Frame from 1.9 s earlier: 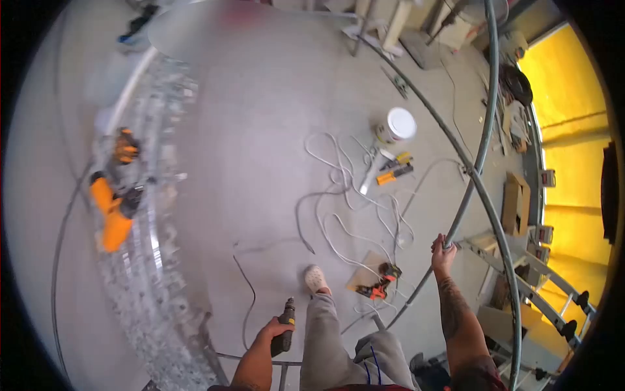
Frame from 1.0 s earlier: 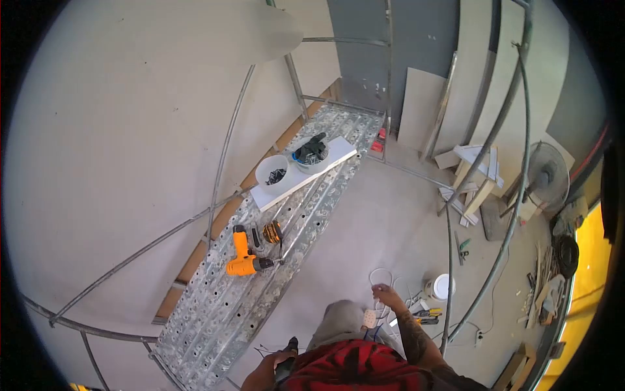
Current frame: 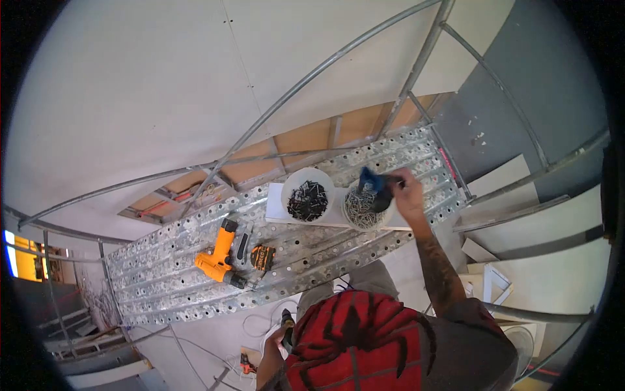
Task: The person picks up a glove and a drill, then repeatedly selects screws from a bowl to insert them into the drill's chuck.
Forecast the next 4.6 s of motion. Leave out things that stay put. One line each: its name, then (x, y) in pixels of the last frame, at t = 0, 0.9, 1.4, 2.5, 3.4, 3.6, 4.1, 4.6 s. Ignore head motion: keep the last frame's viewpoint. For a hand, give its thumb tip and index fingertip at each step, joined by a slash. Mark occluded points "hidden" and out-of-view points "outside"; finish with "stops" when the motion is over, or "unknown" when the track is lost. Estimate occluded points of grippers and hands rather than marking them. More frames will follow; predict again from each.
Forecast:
grey corded drill: (287, 330) (348, 362) (382, 353) (512, 158) (477, 134) (472, 132) (441, 128) (441, 132)
black glove with blue cuff: (377, 189) (349, 174) stops
short metal drill bit: hidden hidden (307, 350) hidden hidden hidden (419, 64) (422, 64)
left hand: (291, 321)/(291, 324) (360, 359)/(328, 370) (392, 388)/(375, 389) (337, 378)/(335, 373) (348, 379)/(350, 376) (341, 381)/(345, 378) (318, 376)/(319, 375) (313, 372)/(311, 373)
right hand: (391, 182)/(392, 176) (382, 254)/(371, 251) (392, 354)/(360, 367) (514, 135)/(514, 130) (478, 105)/(474, 98) (474, 103)/(469, 96) (439, 100)/(433, 93) (440, 105)/(435, 100)

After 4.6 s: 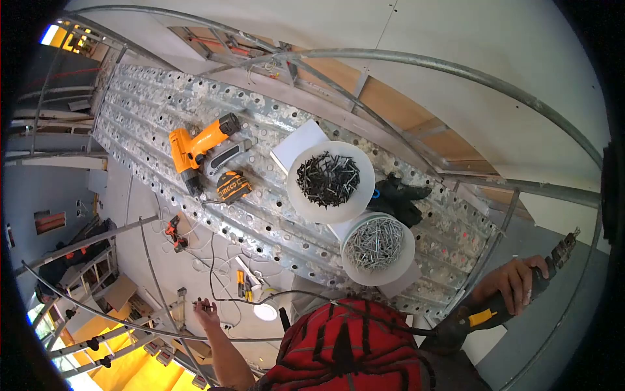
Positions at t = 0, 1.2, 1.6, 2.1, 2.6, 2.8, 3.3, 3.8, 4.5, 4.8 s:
grey corded drill: (506, 301) (461, 341) (429, 357) (314, 341) (318, 331) (321, 326) (314, 314) (310, 305) (298, 304) (298, 303)
small metal chuck key: hidden hidden hidden (223, 372) (283, 337) (283, 337) (276, 312) (277, 298) (266, 304) (266, 303)
short metal drill bit: (577, 232) (527, 291) (471, 307) (276, 306) (273, 304) (272, 307) (272, 292) (273, 275) (262, 286) (262, 284)
left hand: (198, 302)/(196, 301) (151, 370)/(145, 363) (170, 389)/(163, 383) (221, 382)/(220, 376) (281, 337)/(280, 338) (278, 337)/(279, 340) (277, 316)/(274, 310) (286, 300)/(271, 298) (253, 305)/(276, 306) (265, 311)/(260, 297)
right hand: (537, 282)/(542, 273) (486, 346)/(478, 322) (448, 363)/(428, 337) (309, 342)/(291, 329) (306, 323)/(295, 321) (304, 321)/(295, 318) (295, 306)/(293, 312) (296, 288)/(293, 302) (287, 294)/(284, 303) (289, 291)/(285, 300)

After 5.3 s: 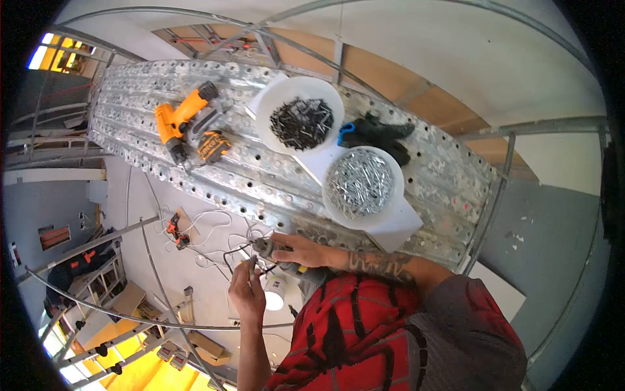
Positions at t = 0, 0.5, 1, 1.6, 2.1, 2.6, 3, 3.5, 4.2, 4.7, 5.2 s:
grey corded drill: (292, 265) (288, 253) (306, 250) (311, 265) (328, 261) (326, 251) (314, 261) (302, 280) (301, 283) (297, 295) (439, 248)
small metal chuck key: (253, 264) (220, 271) (271, 243) (284, 240) (296, 237) (292, 233) (271, 245) (262, 264) (274, 267) hidden hidden
short metal drill bit: (245, 233) (246, 224) (276, 202) (276, 217) (295, 213) (293, 204) (277, 225) (259, 249) (265, 260) (190, 269) (265, 119)
left hand: (251, 269)/(251, 261) (225, 272)/(221, 269) (271, 257)/(267, 253) (266, 271)/(265, 260) (280, 263)/(299, 244) (296, 228)/(286, 213) (258, 235)/(268, 224) (264, 268)/(258, 258) (266, 265)/(265, 266) (186, 277)/(204, 259) (264, 127)/(266, 123)
right hand: (273, 255)/(268, 246) (269, 221)/(261, 243) (301, 209)/(287, 230) (300, 225)/(290, 247) (319, 237)/(302, 230) (317, 220)/(303, 234) (295, 248)/(293, 236) (283, 265)/(279, 263) (289, 272)/(288, 276) (301, 285)/(286, 283) (484, 218)/(484, 209)

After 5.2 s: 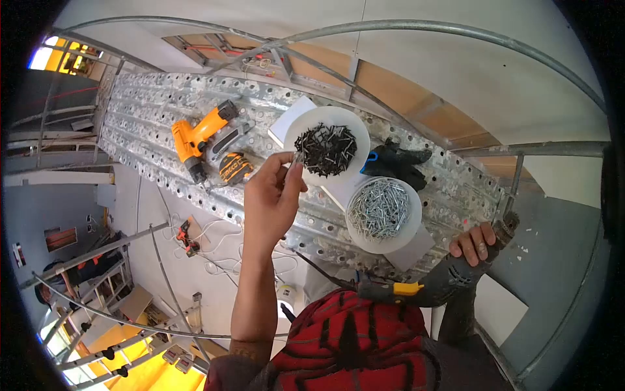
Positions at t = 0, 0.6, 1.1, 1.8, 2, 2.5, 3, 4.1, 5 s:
grey corded drill: (451, 274) (429, 260) (422, 260) (416, 261) (417, 261) (417, 260) (417, 260) (280, 348) (283, 364)
left hand: (299, 165)/(300, 159) (362, 222)/(359, 205) (391, 223)/(401, 208) (358, 248)/(373, 235) (374, 254)/(388, 245) (380, 214)/(402, 204) (391, 202)/(409, 194) (305, 363)/(268, 340) (300, 382)/(266, 364)
right hand: (492, 248)/(492, 241) (471, 226)/(457, 225) (461, 230)/(439, 228) (453, 227)/(430, 226) (453, 227)/(431, 227) (454, 227)/(429, 228) (454, 227)/(429, 227) (266, 349)/(257, 318) (281, 361)/(271, 341)

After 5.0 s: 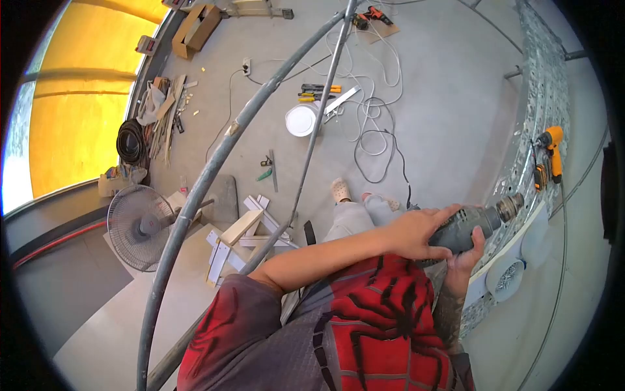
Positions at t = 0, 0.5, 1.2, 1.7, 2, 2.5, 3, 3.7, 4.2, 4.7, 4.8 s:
grey corded drill: (464, 228) (470, 94) (424, 85) (495, 111) (522, 106) (559, 107) (555, 110) (555, 109) (555, 106) (550, 101) (550, 101)
left hand: (445, 257)/(461, 202) (387, 132)/(376, 122) (399, 100)/(402, 81) (488, 86)/(488, 90) (529, 108)/(518, 105) (557, 111)/(562, 93) (553, 113)/(558, 98) (553, 111)/(556, 97) (551, 108)/(555, 94) (573, 218)/(571, 217) (535, 276)/(534, 286)
right hand: (476, 230)/(476, 206) (492, 86)/(474, 73) (436, 73)/(426, 78) (514, 113)/(503, 110) (553, 176)/(551, 172) (540, 269)/(540, 272) (541, 246)/(544, 242) (530, 249)/(530, 242) (543, 268)/(543, 267) (502, 300)/(497, 296) (499, 299)/(495, 295)

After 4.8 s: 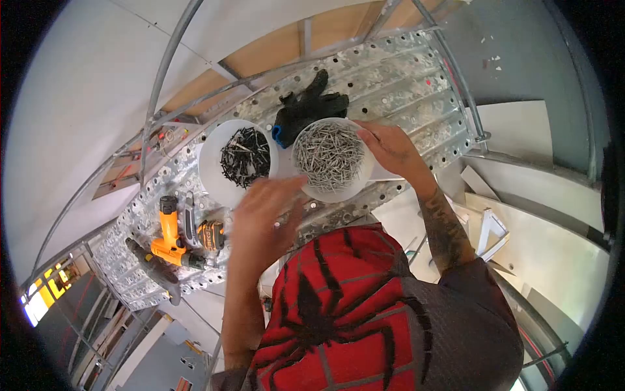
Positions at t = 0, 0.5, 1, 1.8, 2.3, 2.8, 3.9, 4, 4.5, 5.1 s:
white bowl of silver screws: (332, 158) (336, 155) (336, 159) (330, 191) (326, 189) (331, 214) (331, 214) (331, 214) (331, 214) (322, 240)
left hand: (296, 205)/(301, 181) (339, 184)/(343, 158) (340, 201)/(343, 175) (358, 198)/(342, 189) (400, 189)/(371, 176) (402, 200)/(380, 188) (356, 231)/(353, 221) (358, 230)/(354, 220) (377, 246)/(367, 242) (343, 233)/(326, 230)
right hand: (360, 132)/(355, 124) (365, 129)/(355, 121) (358, 127)/(341, 116) (347, 143)/(327, 134) (344, 145)/(326, 132) (338, 81)/(335, 76) (362, 134)/(358, 131) (355, 140)/(353, 137) (352, 155)/(347, 149) (330, 213)/(303, 218)

